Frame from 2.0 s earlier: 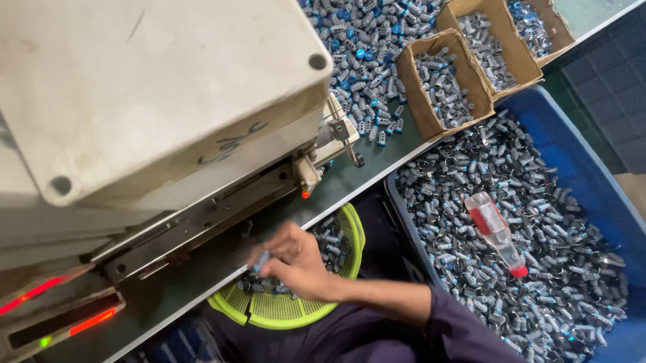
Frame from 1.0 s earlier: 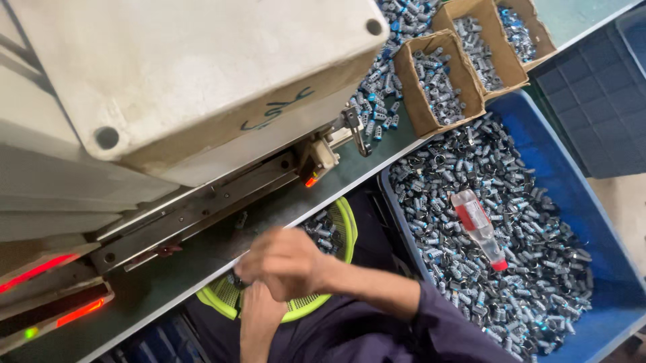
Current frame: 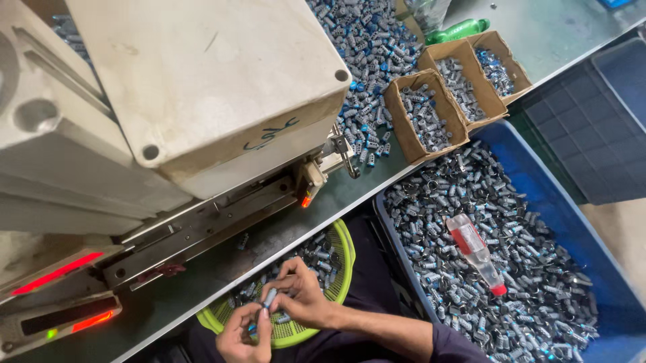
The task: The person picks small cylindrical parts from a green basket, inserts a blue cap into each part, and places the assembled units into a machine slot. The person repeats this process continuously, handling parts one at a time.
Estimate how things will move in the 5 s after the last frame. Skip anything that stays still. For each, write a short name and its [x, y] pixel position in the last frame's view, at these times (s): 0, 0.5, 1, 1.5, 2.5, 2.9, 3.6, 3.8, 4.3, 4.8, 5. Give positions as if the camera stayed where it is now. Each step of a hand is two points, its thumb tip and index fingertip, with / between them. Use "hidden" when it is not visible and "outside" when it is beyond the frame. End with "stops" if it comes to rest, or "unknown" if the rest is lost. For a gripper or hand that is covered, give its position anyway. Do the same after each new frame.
small grey cylindrical part with blue cap: [270, 297] [303, 236] [257, 207] hidden hidden hidden hidden hidden hidden hidden hidden
small grey cylindrical part with blue cap: hidden hidden hidden [261, 311] [287, 276] [228, 205] hidden hidden hidden hidden hidden
small grey cylindrical part with blue cap: hidden hidden hidden hidden hidden hidden hidden [293, 295] [305, 296] [285, 255] hidden
left hand: [263, 313]/[259, 307] [282, 355]/[275, 334] [268, 329]/[262, 323] [246, 314]/[239, 305] outside [287, 310]/[268, 292] [281, 287]/[283, 286] [283, 303]/[286, 297] [290, 302]/[287, 302] [258, 319]/[268, 306] [269, 326]/[256, 311]
right hand: [272, 298]/[280, 278] [305, 233]/[298, 225] [268, 210]/[258, 198] [243, 197]/[224, 200] [287, 277]/[293, 265] [247, 205]/[241, 207] [266, 245]/[254, 243] [304, 288]/[291, 281] [312, 295]/[319, 282] [284, 258]/[295, 240] [239, 193]/[220, 191]

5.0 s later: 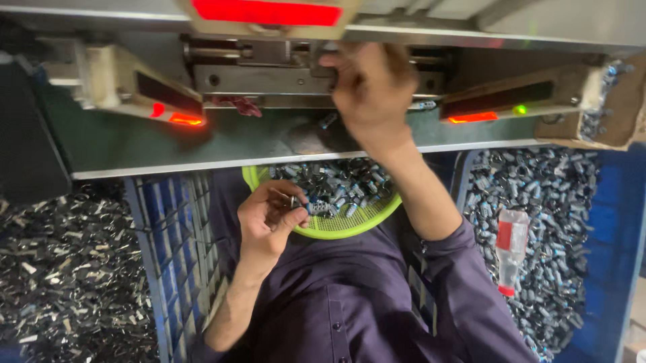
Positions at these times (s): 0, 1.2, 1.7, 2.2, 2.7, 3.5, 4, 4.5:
small grey cylindrical part with blue cap: [319, 209] [336, 201] [341, 195] hidden hidden hidden hidden hidden
small grey cylindrical part with blue cap: hidden hidden hidden hidden hidden [348, 200] [386, 151] [338, 50]
left hand: [304, 213]/[297, 193] [318, 208]/[313, 199] [198, 345]/[196, 321] [317, 202]/[317, 192] [319, 182]/[318, 176] [318, 226]/[330, 216] [219, 333]/[224, 321] [334, 133]/[322, 116]
right hand: [355, 61]/[346, 45] [339, 203]/[354, 192] [342, 192]/[352, 181] unknown

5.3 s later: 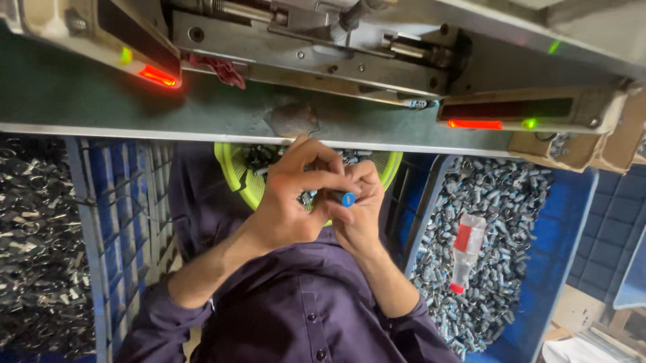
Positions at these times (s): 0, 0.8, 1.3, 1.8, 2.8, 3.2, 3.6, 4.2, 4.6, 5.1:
left hand: [356, 213]/[354, 188] [341, 189]/[350, 184] [362, 301]/[371, 281] [366, 305]/[371, 295] [336, 125]/[333, 111] [335, 122]/[334, 105] [331, 115]/[332, 97] [324, 121]/[320, 112] [293, 145]/[297, 143] [313, 180]/[310, 168]
right hand: [331, 194]/[349, 185] [332, 156]/[339, 149] unknown

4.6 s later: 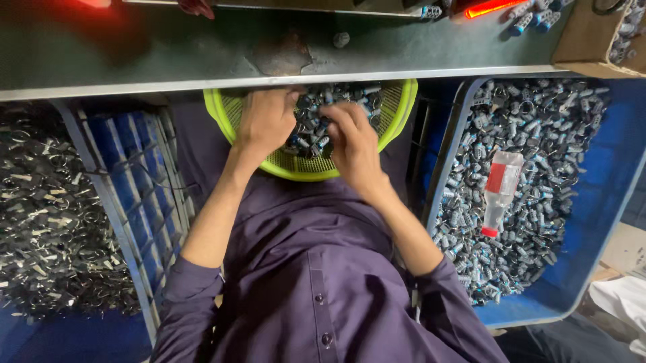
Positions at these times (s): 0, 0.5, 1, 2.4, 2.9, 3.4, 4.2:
small grey cylindrical part with blue cap: hidden hidden [335, 144] [373, 29] hidden hidden hidden
small grey cylindrical part with blue cap: hidden hidden hidden [286, 171] [277, 178] [286, 136] [348, 112]
left hand: [296, 93]/[300, 91] [319, 129]/[314, 116] [322, 149]/[317, 141] [259, 138]/[261, 151] [246, 148]/[249, 159] [283, 169]/[278, 149] [259, 164]/[272, 170]
right hand: [330, 141]/[317, 115] [342, 126]/[342, 120] [343, 144]/[356, 136] [381, 36]/[400, 28] [364, 7]/[363, 5] [307, 157]/[301, 145] [355, 109]/[372, 103]

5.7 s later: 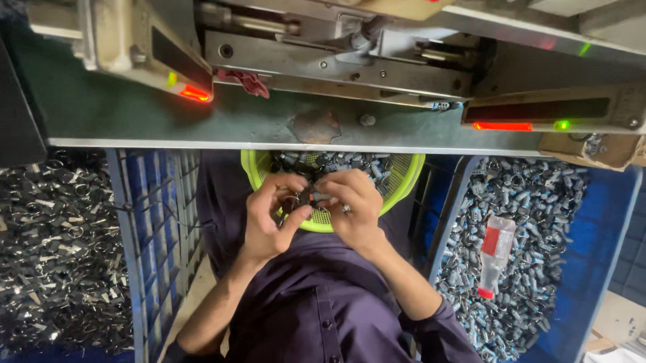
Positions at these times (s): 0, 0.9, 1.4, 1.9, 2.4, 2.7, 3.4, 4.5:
small grey cylindrical part with blue cap: [321, 197] [389, 87] hidden hidden hidden hidden hidden hidden
small grey cylindrical part with blue cap: hidden hidden hidden [330, 189] [374, 147] [407, 32] hidden hidden
left hand: [309, 207]/[301, 188] [308, 206]/[306, 196] [309, 204]/[302, 195] [325, 196]/[322, 192] [184, 222]/[201, 212] [114, 221]/[179, 207] [323, 202]/[321, 200] [334, 195]/[329, 175]
right hand: [324, 202]/[326, 189] [391, 83]/[413, 83] [376, 124]/[375, 123] [337, 191]/[342, 186] [369, 144]/[396, 138] [412, 36]/[437, 34] [397, 151]/[386, 139] [353, 192]/[346, 183]

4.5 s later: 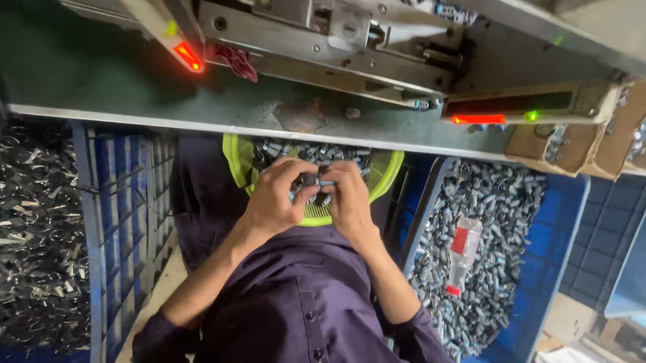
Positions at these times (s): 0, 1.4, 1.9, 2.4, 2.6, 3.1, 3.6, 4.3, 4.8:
small grey cylindrical part with blue cap: [325, 183] [311, 197] [304, 205] [302, 228] [302, 229] hidden hidden hidden hidden
small grey cylindrical part with blue cap: hidden hidden hidden hidden hidden hidden [318, 190] [320, 193] [378, 106]
left hand: [315, 188]/[311, 168] [302, 204]/[277, 204] [302, 217]/[298, 195] [291, 219]/[298, 223] [298, 223]/[299, 224] [309, 178]/[309, 169] [318, 195]/[315, 182] [306, 206]/[310, 201] [278, 196]/[284, 200]
right hand: [333, 187]/[327, 177] [311, 197]/[330, 193] [309, 209]/[316, 194] [303, 230]/[314, 228] [299, 229]/[313, 227] [391, 70]/[413, 77] unknown

